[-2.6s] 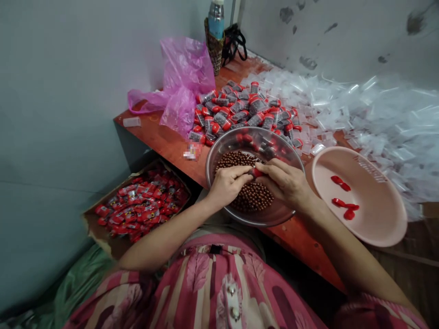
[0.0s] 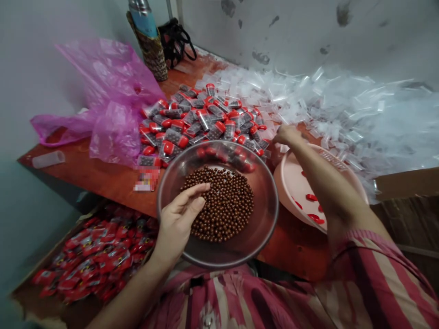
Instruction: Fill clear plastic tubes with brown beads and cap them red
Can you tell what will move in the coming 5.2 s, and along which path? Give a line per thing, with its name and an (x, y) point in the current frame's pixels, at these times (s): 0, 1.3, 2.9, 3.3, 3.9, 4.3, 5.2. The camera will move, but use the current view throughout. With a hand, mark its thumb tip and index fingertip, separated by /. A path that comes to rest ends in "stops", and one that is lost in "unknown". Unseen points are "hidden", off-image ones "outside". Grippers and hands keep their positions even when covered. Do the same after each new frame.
clear plastic tube: hidden (209, 194) (214, 203) (222, 205) (212, 216) (199, 204) (197, 192)
red plastic cap: (304, 174) (304, 174) (310, 169) (241, 201) (220, 218) (219, 204) (208, 190)
left hand: (202, 198)/(202, 186) (201, 197)/(196, 176) (219, 205)/(216, 194) (222, 212)/(223, 198) (215, 217)/(223, 208) (209, 209)/(213, 192) (201, 201)/(198, 178)

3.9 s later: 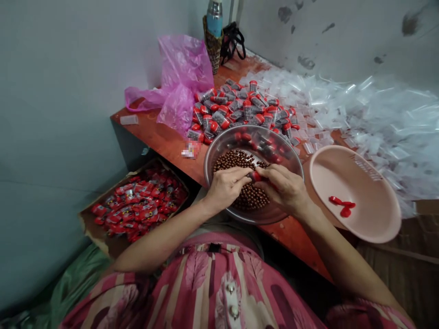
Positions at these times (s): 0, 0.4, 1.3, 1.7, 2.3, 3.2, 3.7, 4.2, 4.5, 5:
clear plastic tube: (248, 176) (242, 163) (240, 155) hidden hidden hidden hidden hidden hidden hidden
red plastic cap: (256, 176) (260, 161) (251, 152) hidden hidden hidden hidden hidden hidden hidden
left hand: (250, 177)/(258, 172) (251, 165)/(253, 157) (242, 162)/(242, 145) (243, 161)/(241, 150) (242, 162)/(244, 154) (230, 157)/(235, 150) (248, 166)/(246, 152) (251, 169)/(248, 158) (252, 170)/(247, 163) (249, 168)/(245, 161)
right hand: (257, 180)/(254, 174) (280, 171)/(275, 157) (252, 145)/(245, 147) (288, 111)/(290, 114) unknown

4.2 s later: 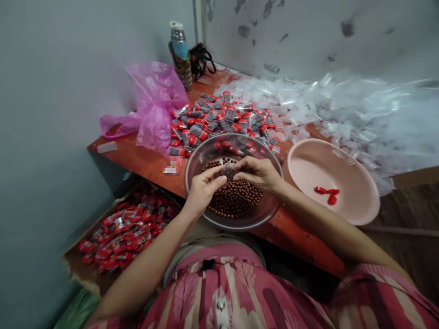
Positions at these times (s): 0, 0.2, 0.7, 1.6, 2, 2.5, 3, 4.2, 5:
clear plastic tube: (229, 172) (227, 174) (226, 172) (228, 175) (233, 178) (229, 183) (219, 173) (244, 101) hidden
red plastic cap: (321, 190) (321, 190) (321, 190) (319, 175) (252, 166) (232, 181) (235, 170) (244, 91) hidden
left hand: (229, 177)/(227, 167) (230, 178)/(227, 171) (227, 176)/(224, 169) (230, 176)/(228, 169) (234, 181)/(236, 174) (230, 186)/(236, 180) (225, 173)/(230, 165) (222, 174)/(222, 162) (226, 177)/(228, 171)
right hand: (233, 178)/(233, 172) (243, 188)/(247, 179) (272, 146)/(275, 144) (317, 175)/(320, 179) (257, 171)/(251, 160) (241, 188)/(228, 179) (252, 173)/(243, 158) (270, 81)/(255, 92) (280, 152)/(276, 147)

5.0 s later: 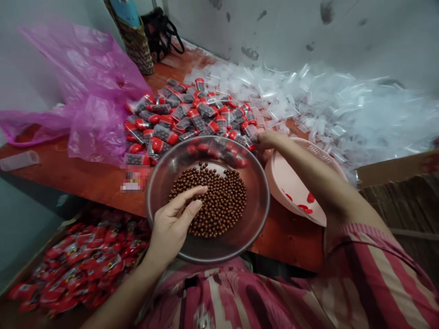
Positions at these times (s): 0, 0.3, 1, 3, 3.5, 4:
clear plastic tube: hidden hidden (202, 191) (188, 194) (198, 190) (194, 197)
left hand: (201, 200)/(203, 189) (201, 201)/(205, 191) (202, 200)/(206, 187) (200, 200)/(196, 182) (204, 202)/(203, 187) (198, 203)/(198, 189)
right hand: (262, 153)/(257, 146) (264, 143)/(264, 136) (200, 216)/(192, 170) (213, 199)/(206, 197) (204, 191)/(200, 182) (235, 201)/(228, 194)

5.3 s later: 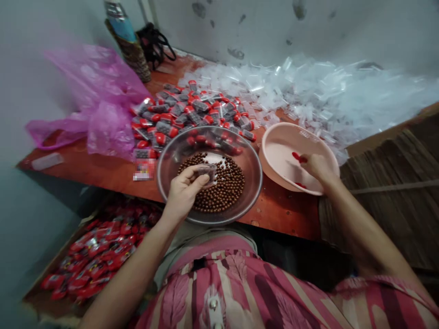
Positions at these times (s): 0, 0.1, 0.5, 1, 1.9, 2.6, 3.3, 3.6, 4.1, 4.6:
clear plastic tube: (206, 175) (208, 173) (205, 167) (205, 174) (209, 176) (206, 174) (202, 180) (202, 178) (201, 175) (196, 137)
red plastic cap: (299, 158) (290, 158) (214, 159) (210, 167) (216, 166) (222, 158) (206, 172) (203, 168) (199, 162) (194, 126)
left hand: (210, 175)/(209, 168) (211, 176)/(211, 169) (207, 176)/(212, 168) (209, 180)/(214, 173) (210, 180)/(216, 172) (204, 177)/(210, 168) (205, 180)/(213, 176) (207, 178)/(213, 174) (202, 172)/(207, 160) (199, 167)/(195, 154)

